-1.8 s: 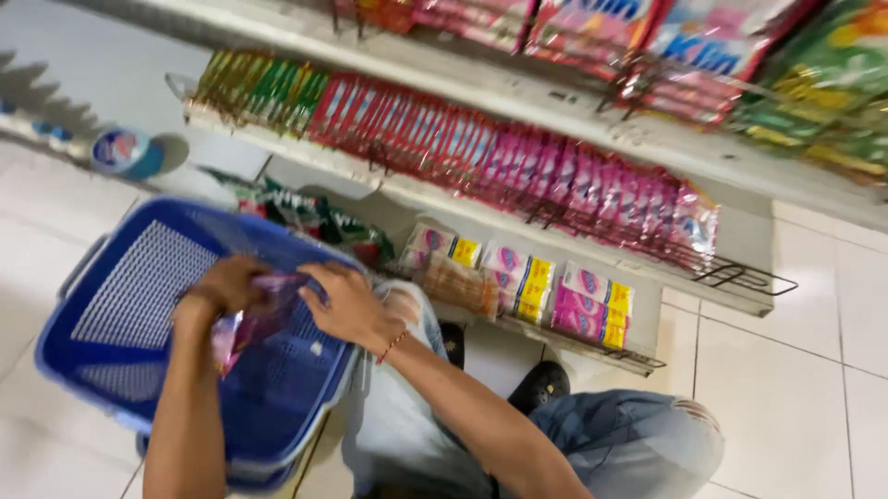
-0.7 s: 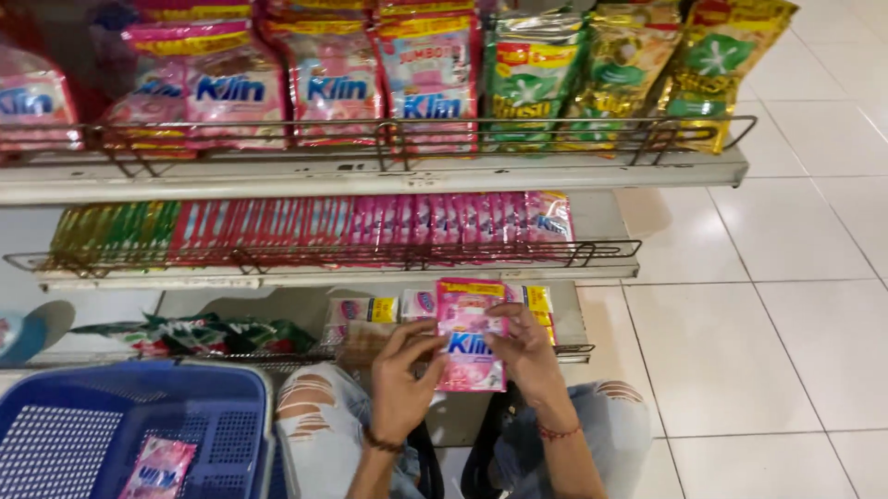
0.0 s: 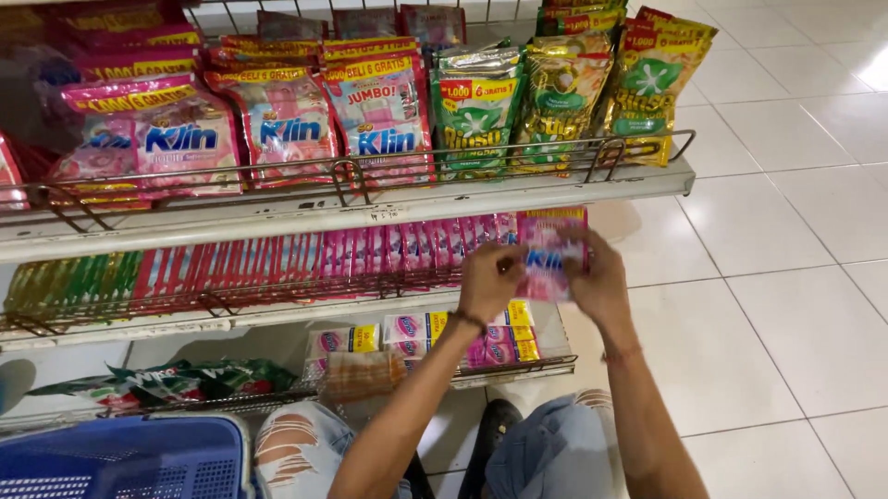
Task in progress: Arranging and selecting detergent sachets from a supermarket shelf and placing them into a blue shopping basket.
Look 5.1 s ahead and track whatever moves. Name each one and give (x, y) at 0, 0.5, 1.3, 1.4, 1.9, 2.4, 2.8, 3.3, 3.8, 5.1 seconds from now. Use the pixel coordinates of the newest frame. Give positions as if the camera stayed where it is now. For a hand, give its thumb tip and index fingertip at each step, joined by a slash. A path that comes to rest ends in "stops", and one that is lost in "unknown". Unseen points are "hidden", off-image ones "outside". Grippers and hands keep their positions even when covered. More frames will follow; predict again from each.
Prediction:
pink So Klin detergent sachet: (551, 254) (530, 232) (523, 235) (522, 232) (524, 232) (518, 241) stops
pink So Klin detergent sachet: outside outside outside outside outside outside outside outside (126, 480) (456, 361)
left hand: (519, 268)/(524, 250) (511, 229)/(513, 220) (515, 231)/(507, 218) (511, 230)/(506, 216) (369, 376)/(367, 366) (164, 476)/(155, 463) (133, 497)/(108, 497) outside/(127, 483) (107, 487)/(103, 471) (445, 353)/(446, 348)
right hand: (571, 265)/(560, 235) (545, 224)/(541, 203) (525, 240)/(515, 224) (526, 239)/(514, 223) (519, 233)/(507, 205) (296, 332)/(265, 336) outside/(143, 498) outside/(153, 494) (150, 481)/(136, 449) (496, 351)/(501, 320)

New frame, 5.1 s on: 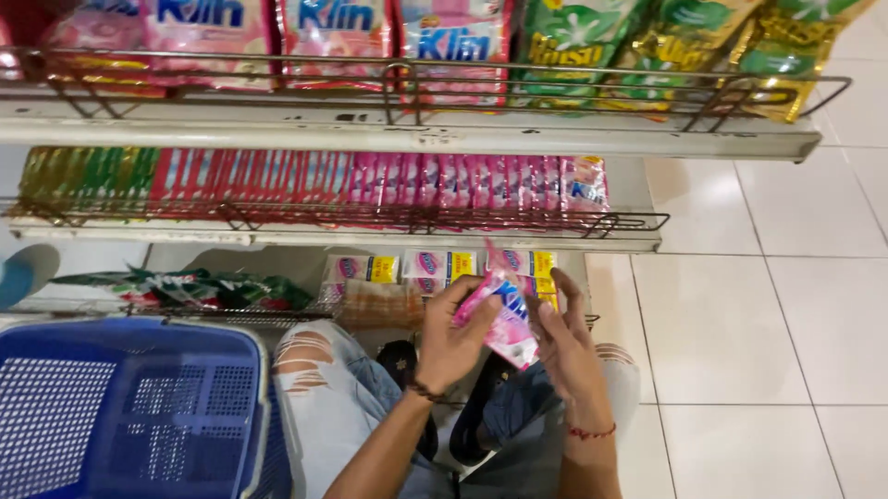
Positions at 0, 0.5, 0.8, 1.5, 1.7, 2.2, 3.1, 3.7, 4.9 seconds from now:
pink So Klin detergent sachet: (502, 310) (636, 223) (634, 195) (626, 195) (616, 199) (614, 197) (594, 177) stops
left hand: (496, 302)/(497, 296) (604, 244)/(606, 212) (612, 193)/(608, 174) (600, 197)/(602, 182) (599, 200)/(592, 192) (487, 257)/(482, 256) (496, 379)/(494, 369) (485, 397)/(485, 392) (334, 421)/(334, 414)
right hand: (548, 306)/(554, 274) (665, 229)/(675, 201) (651, 181)/(655, 159) (617, 213)/(629, 183) (608, 212)/(611, 179) (601, 213)/(604, 184) (580, 321)/(576, 298) (573, 390)/(565, 384) (427, 417)/(426, 412)

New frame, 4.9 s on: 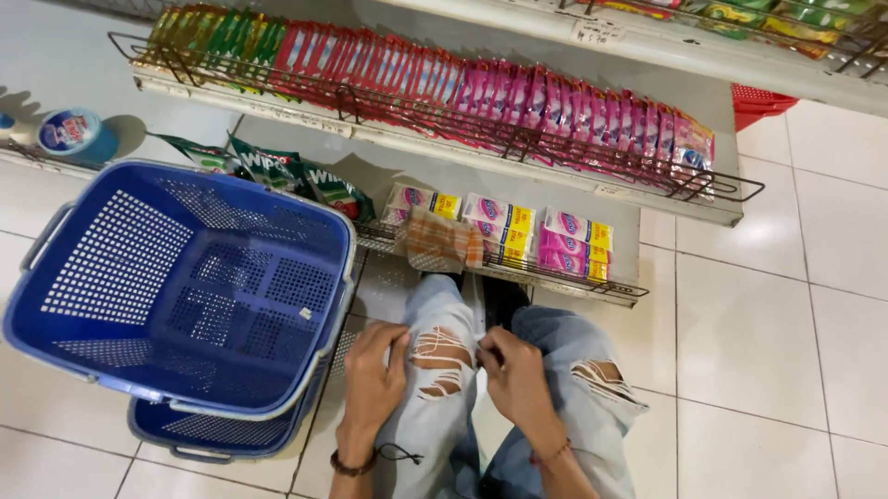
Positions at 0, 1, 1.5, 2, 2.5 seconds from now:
blue shopping basket with gray handles: (183, 287) (183, 287) (179, 298) (109, 299) (86, 274)
dark blue shopping basket: (215, 430) (215, 430) (187, 434) (140, 438) (52, 412)
left hand: (402, 335)/(403, 329) (293, 409)/(273, 406) (295, 420)/(287, 423) (242, 407)/(234, 405) (178, 361)/(162, 351)
right hand: (485, 353)/(486, 349) (478, 343)/(473, 311) (315, 269)/(310, 207) (252, 270)/(247, 204) (362, 170)/(367, 166)

